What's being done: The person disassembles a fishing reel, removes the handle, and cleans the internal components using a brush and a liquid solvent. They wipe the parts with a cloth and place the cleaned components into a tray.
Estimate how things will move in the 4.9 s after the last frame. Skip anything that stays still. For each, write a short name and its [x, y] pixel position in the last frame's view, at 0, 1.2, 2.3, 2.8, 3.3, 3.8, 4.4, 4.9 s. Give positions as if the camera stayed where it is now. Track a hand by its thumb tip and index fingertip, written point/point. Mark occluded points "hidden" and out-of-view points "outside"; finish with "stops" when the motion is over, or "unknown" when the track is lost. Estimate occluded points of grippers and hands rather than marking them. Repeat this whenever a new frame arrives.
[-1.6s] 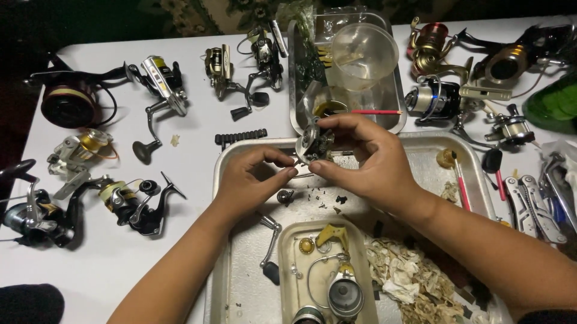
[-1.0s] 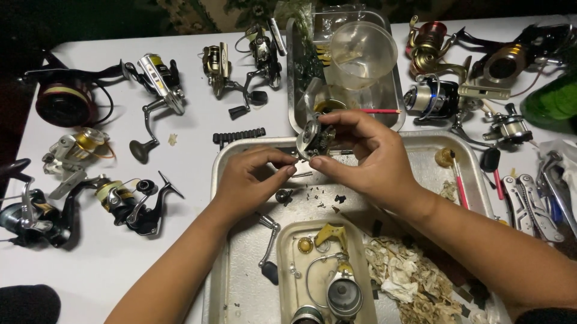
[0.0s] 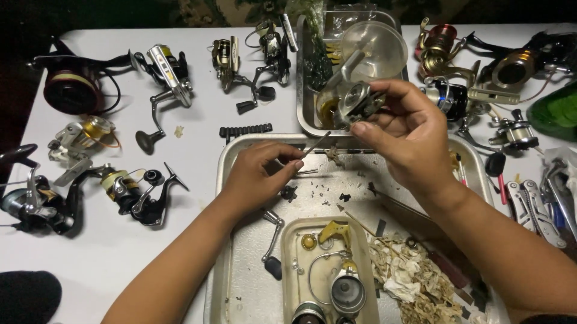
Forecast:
silver fishing reel body: [360, 103] [252, 139] [247, 168] stops
thin metal reel shaft: [314, 146] [182, 106] [359, 154] [381, 155] [391, 149] [385, 169] [383, 173] [364, 180]
stained scrap of tissue: hidden hidden hidden hidden [429, 265] [453, 252] [493, 259] [376, 183]
left hand: [301, 165]/[302, 157] [203, 142]/[202, 131] [342, 187]/[341, 178] [363, 184]/[359, 176] [373, 173]/[373, 167] [362, 185]/[362, 179] [358, 182]/[359, 180] [357, 182]/[362, 163]
right hand: [357, 129]/[369, 92] [268, 172]/[251, 159] [405, 303]/[405, 276] [457, 274]/[451, 255] [421, 265]/[421, 255] [468, 260]/[453, 231] [516, 263]/[499, 248] [384, 186]/[383, 179]

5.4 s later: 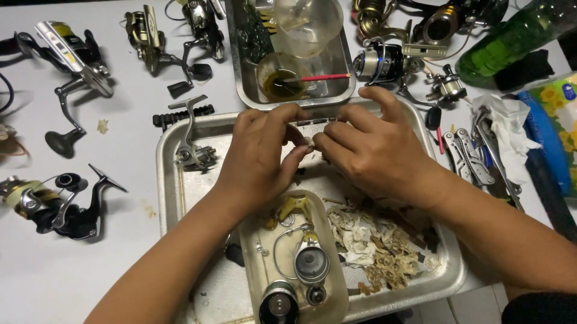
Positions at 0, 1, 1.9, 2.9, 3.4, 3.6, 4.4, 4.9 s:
thin metal reel shaft: [307, 144] [332, 135] [333, 154] [312, 151] [299, 141] [293, 133] [318, 133] [299, 113]
stained scrap of tissue: [313, 144] [383, 130] [369, 152] [334, 147] [328, 133] [310, 129] [333, 141] [321, 134]
left hand: [304, 148]/[301, 116] [309, 147]/[300, 125] [320, 150]/[320, 149] [309, 143]/[313, 139] [305, 139]/[287, 125] [301, 134]/[281, 120] [302, 129]/[277, 117] [302, 123]/[301, 111]
right hand: [321, 131]/[324, 138] [390, 136]/[391, 131] [381, 159]/[375, 150] [343, 153]/[345, 149] [336, 137]/[338, 127] [312, 131]/[317, 125] [344, 148]/[339, 146] [329, 129]/[325, 148]

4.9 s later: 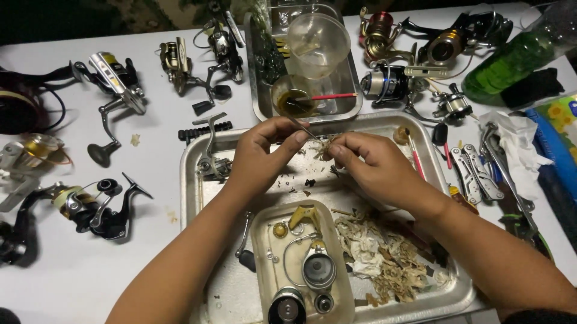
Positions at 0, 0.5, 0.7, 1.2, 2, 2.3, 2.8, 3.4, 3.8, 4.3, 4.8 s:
thin metal reel shaft: [305, 130] [299, 139] [303, 142] [319, 151] [314, 139] [319, 130] [303, 117] [299, 117] [280, 143] [290, 133] [307, 84]
stained scrap of tissue: [325, 148] [332, 133] [323, 122] [324, 122] [331, 127] [340, 114] [347, 209] hidden hidden hidden hidden
left hand: [307, 139]/[307, 128] [295, 126]/[298, 127] [306, 136]/[305, 135] [323, 158]/[321, 151] [310, 150]/[308, 146] [305, 149]/[310, 142] [298, 138]/[308, 133] [295, 137]/[298, 128] [269, 158]/[275, 146] [261, 146]/[267, 129] [273, 99]/[275, 80]
right hand: [332, 145]/[329, 162] [345, 137]/[335, 148] [330, 129]/[323, 135] [319, 128]/[315, 134] [325, 124]/[330, 131] [348, 105]/[335, 115] [351, 204]/[338, 204] [326, 136]/[321, 115] [295, 131]/[297, 130] [322, 124]/[317, 122] [341, 75]/[339, 71]

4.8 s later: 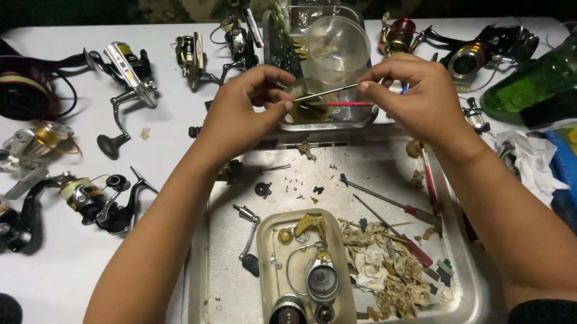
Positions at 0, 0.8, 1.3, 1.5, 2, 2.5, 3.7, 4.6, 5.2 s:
thin metal reel shaft: [326, 93] [331, 82] [321, 86] [321, 88] [327, 92] [330, 94] [321, 99] stops
small dark reel gear: [262, 189] [262, 189] [262, 189] [262, 189] [262, 189] [262, 189] [261, 188] [317, 77] [329, 70]
left hand: [289, 105]/[293, 85] [280, 95]/[287, 80] [273, 97]/[278, 80] [275, 98]/[280, 82] [277, 100]/[280, 88] [279, 99]/[281, 90] [257, 90]/[266, 74] [311, 66]/[322, 28] [333, 85]/[328, 56]
right hand: [362, 85]/[360, 80] [361, 66]/[361, 67] [338, 75]/[344, 67] [339, 80]/[346, 68] [345, 88]/[351, 79] [350, 90]/[358, 84] [266, 198]/[264, 181] [321, 82]/[320, 74] [337, 77]/[334, 76]

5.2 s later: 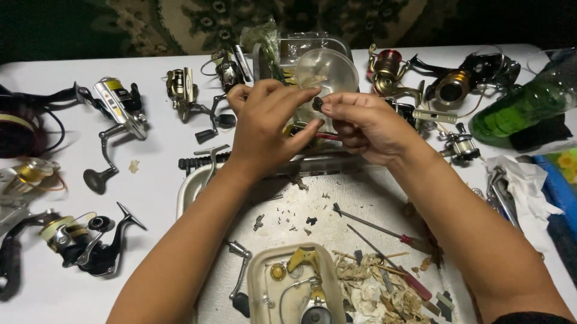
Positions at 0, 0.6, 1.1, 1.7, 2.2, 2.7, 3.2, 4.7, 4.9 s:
small dark reel gear: [317, 103] [302, 106] [297, 114] [293, 113] [295, 117] stops
small red-handled brush: [325, 136] [332, 135] [320, 120] [352, 106] [337, 121] [336, 127] [341, 127] stops
left hand: [321, 118]/[315, 92] [303, 116]/[306, 96] [295, 124]/[298, 106] [291, 121]/[297, 104] [294, 126]/[299, 109] [294, 129]/[299, 111] [295, 131]/[300, 112] [296, 128]/[297, 111] [295, 126]/[297, 109]
right hand: [325, 111]/[323, 110] [338, 151]/[343, 133] [320, 126]/[316, 117] [353, 106]/[350, 105] [332, 125]/[331, 121] [330, 132]/[327, 127] [328, 130]/[326, 123] [328, 133]/[327, 128] [329, 127]/[329, 123]

